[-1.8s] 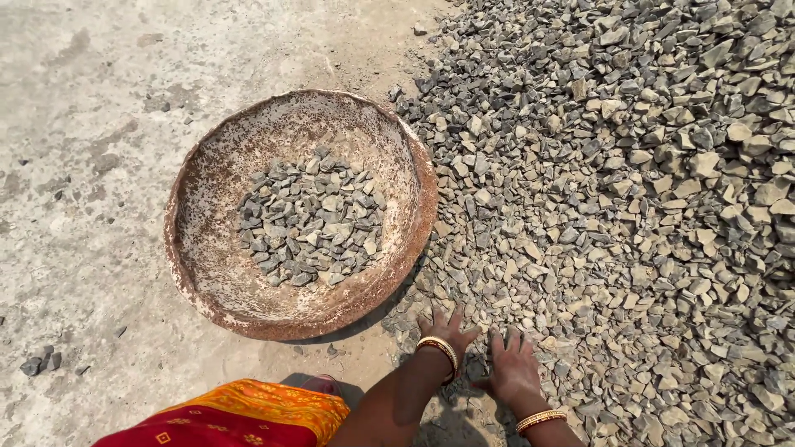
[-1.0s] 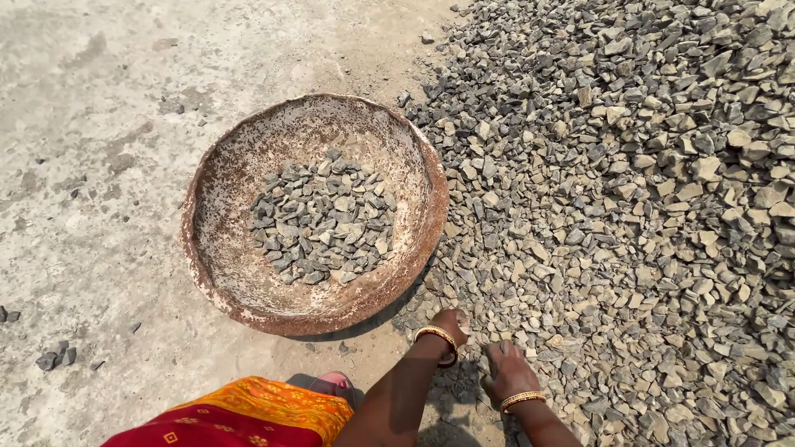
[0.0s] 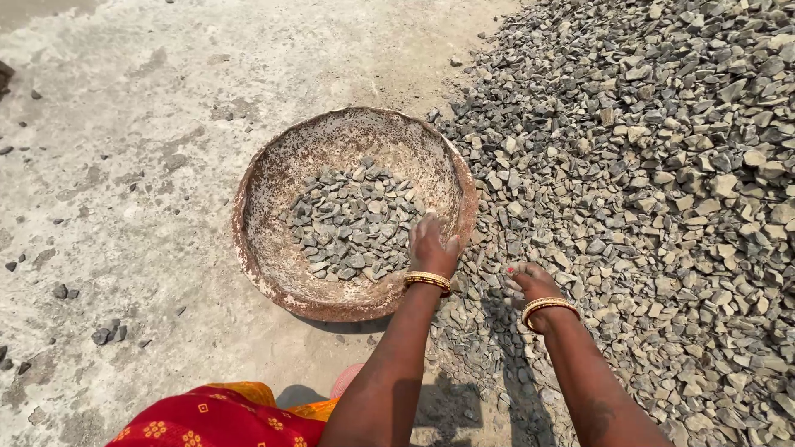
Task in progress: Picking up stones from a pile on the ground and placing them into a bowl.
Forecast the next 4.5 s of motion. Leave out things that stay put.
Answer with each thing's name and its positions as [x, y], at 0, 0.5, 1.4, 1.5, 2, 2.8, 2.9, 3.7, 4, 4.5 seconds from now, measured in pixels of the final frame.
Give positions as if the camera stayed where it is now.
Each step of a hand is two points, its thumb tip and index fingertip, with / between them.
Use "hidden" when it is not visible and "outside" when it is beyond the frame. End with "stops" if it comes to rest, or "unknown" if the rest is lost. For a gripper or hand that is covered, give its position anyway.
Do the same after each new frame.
handful of grey stones: hidden hidden hidden hidden hidden [528, 348] [522, 349] [476, 238] hidden hidden
left hand: [456, 240]/[445, 220] [453, 267]/[459, 236] [485, 315]/[460, 285] [500, 328]/[477, 296] [492, 334]/[503, 314] [497, 372]/[518, 349] [496, 368]/[513, 354] [472, 241]/[465, 236] [413, 215]/[406, 211] [471, 354]/[480, 323]
right hand: [512, 269]/[511, 267] [527, 316]/[525, 317] [552, 355]/[591, 376] [551, 358]/[591, 378] [570, 351]/[590, 357] [512, 372]/[542, 335] [508, 377]/[531, 346] [486, 244]/[486, 231] [465, 239]/[471, 223] [524, 347]/[547, 330]

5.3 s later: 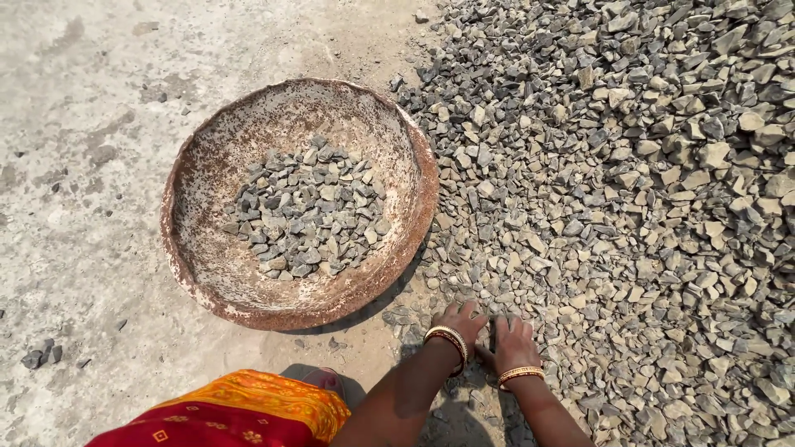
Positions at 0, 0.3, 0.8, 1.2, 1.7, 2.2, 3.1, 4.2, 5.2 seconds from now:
handful of grey stones: [488, 330] [478, 334] [473, 331] [483, 262] hidden hidden hidden hidden hidden
left hand: [478, 361]/[484, 322] [455, 366]/[472, 327] [462, 331]/[473, 318] [479, 279]/[470, 244] [398, 212]/[384, 191] [435, 378]/[453, 324] [484, 340]/[485, 322] [502, 321]/[498, 288] [469, 357]/[486, 333]
right hand: [479, 352]/[501, 318] [471, 364]/[485, 327] [477, 357]/[487, 330] [483, 277]/[490, 266] [447, 254]/[451, 233] [503, 375]/[549, 341] [487, 347]/[498, 329] [518, 343]/[534, 328] [483, 373]/[533, 347]

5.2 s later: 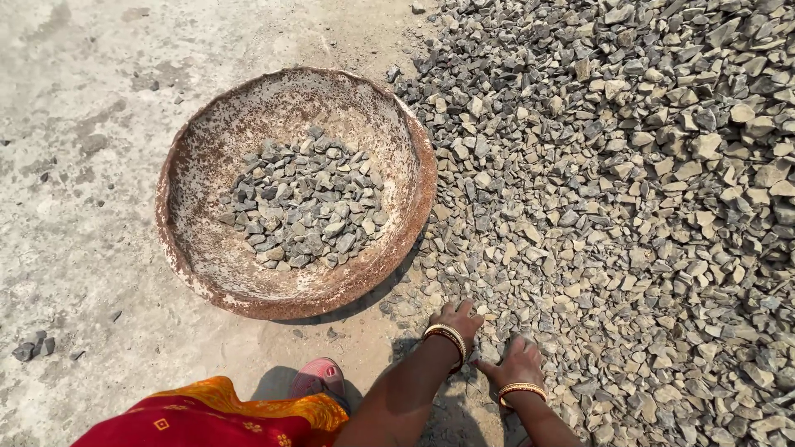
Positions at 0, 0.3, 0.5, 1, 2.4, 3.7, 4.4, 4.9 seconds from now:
handful of grey stones: hidden [493, 334] [491, 334] [478, 259] hidden hidden hidden hidden
left hand: [462, 348]/[479, 325] [458, 342]/[479, 321] [458, 342]/[475, 325] [474, 268]/[459, 247] [457, 289]/[442, 256] [470, 337]/[472, 311] [337, 192]/[318, 174] [461, 360]/[471, 313]
right hand: [476, 364]/[524, 337] [481, 361]/[521, 337] [489, 358]/[514, 337] [478, 277]/[487, 257] [497, 318]/[543, 318] [474, 337]/[489, 316] [389, 206]/[396, 171] [484, 363]/[508, 332]

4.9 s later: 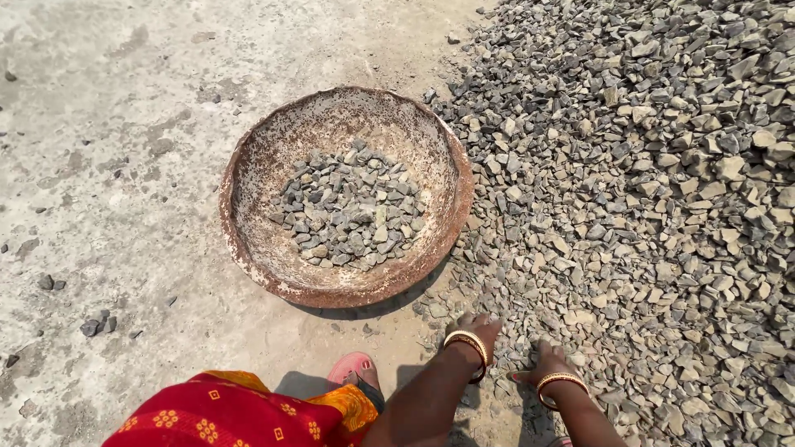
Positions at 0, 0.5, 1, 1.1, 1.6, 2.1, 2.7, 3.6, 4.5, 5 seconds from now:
handful of grey stones: hidden hidden hidden hidden [508, 349] [502, 347] [494, 257] hidden hidden hidden
left hand: [491, 367]/[501, 323] [474, 372]/[494, 314] [502, 377]/[519, 328] [497, 374]/[512, 342] [485, 361]/[500, 345] [489, 349]/[494, 334] [478, 275]/[483, 247] [488, 327]/[481, 291] [484, 331]/[493, 299] [490, 352]/[496, 307]
right hand: [511, 375]/[536, 346] [509, 378]/[539, 331] [494, 380]/[528, 340] [502, 376]/[529, 341] [500, 371]/[522, 346] [497, 364]/[513, 343] [490, 278]/[499, 251] [554, 347]/[563, 349] [524, 344]/[536, 338] [505, 339]/[527, 328]

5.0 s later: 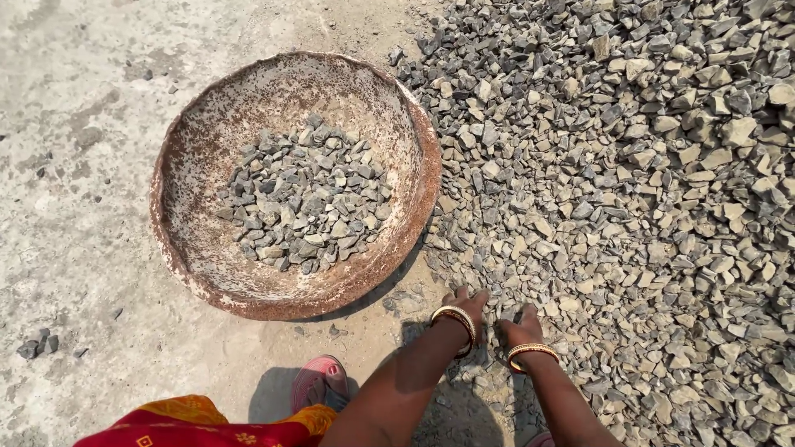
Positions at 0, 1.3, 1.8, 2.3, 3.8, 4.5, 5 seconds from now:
left hand: [482, 345]/[487, 294] [407, 181]/[391, 162] [432, 345]/[421, 287] [450, 345]/[465, 328] [343, 158]/[332, 152] [454, 354]/[476, 308] [471, 344]/[485, 314]
right hand: [499, 324]/[522, 309] [457, 247]/[466, 207] [499, 383]/[513, 325] [493, 358]/[507, 328] [446, 212]/[453, 181] [472, 362]/[494, 301] [478, 355]/[497, 316]

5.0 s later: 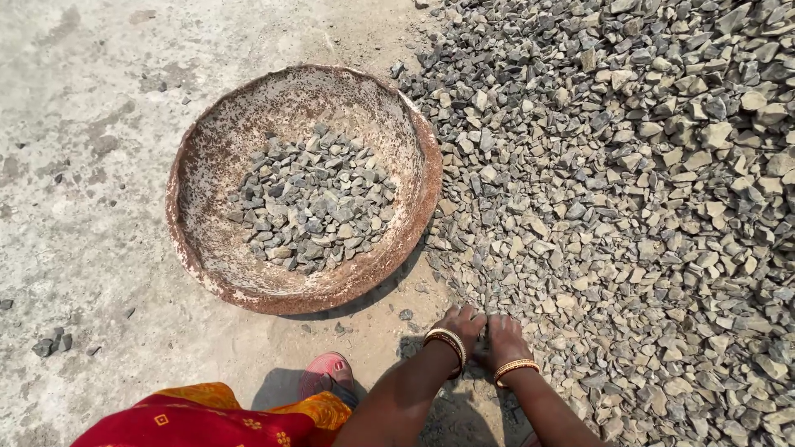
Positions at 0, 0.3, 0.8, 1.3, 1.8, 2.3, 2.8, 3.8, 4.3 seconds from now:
handful of grey stones: [484, 332] [481, 337] [483, 334] [471, 221] [479, 270] hidden hidden hidden hidden
handful of grey stones: hidden hidden hidden hidden hidden hidden [467, 346] [477, 311] [378, 187]
left hand: [470, 348]/[483, 318] [467, 345]/[480, 324] [467, 345]/[480, 328] [459, 227]/[455, 213] [475, 277]/[464, 250] [417, 338]/[418, 290] [446, 380]/[466, 336] [476, 309]/[479, 301] [368, 153]/[359, 149]
right hand: [476, 359]/[494, 321] [487, 377]/[492, 330] [480, 354]/[490, 334] [469, 237]/[473, 217] [473, 308]/[482, 279] [502, 358]/[467, 317] [471, 378]/[470, 331] [485, 319]/[480, 304] [419, 187]/[420, 156]

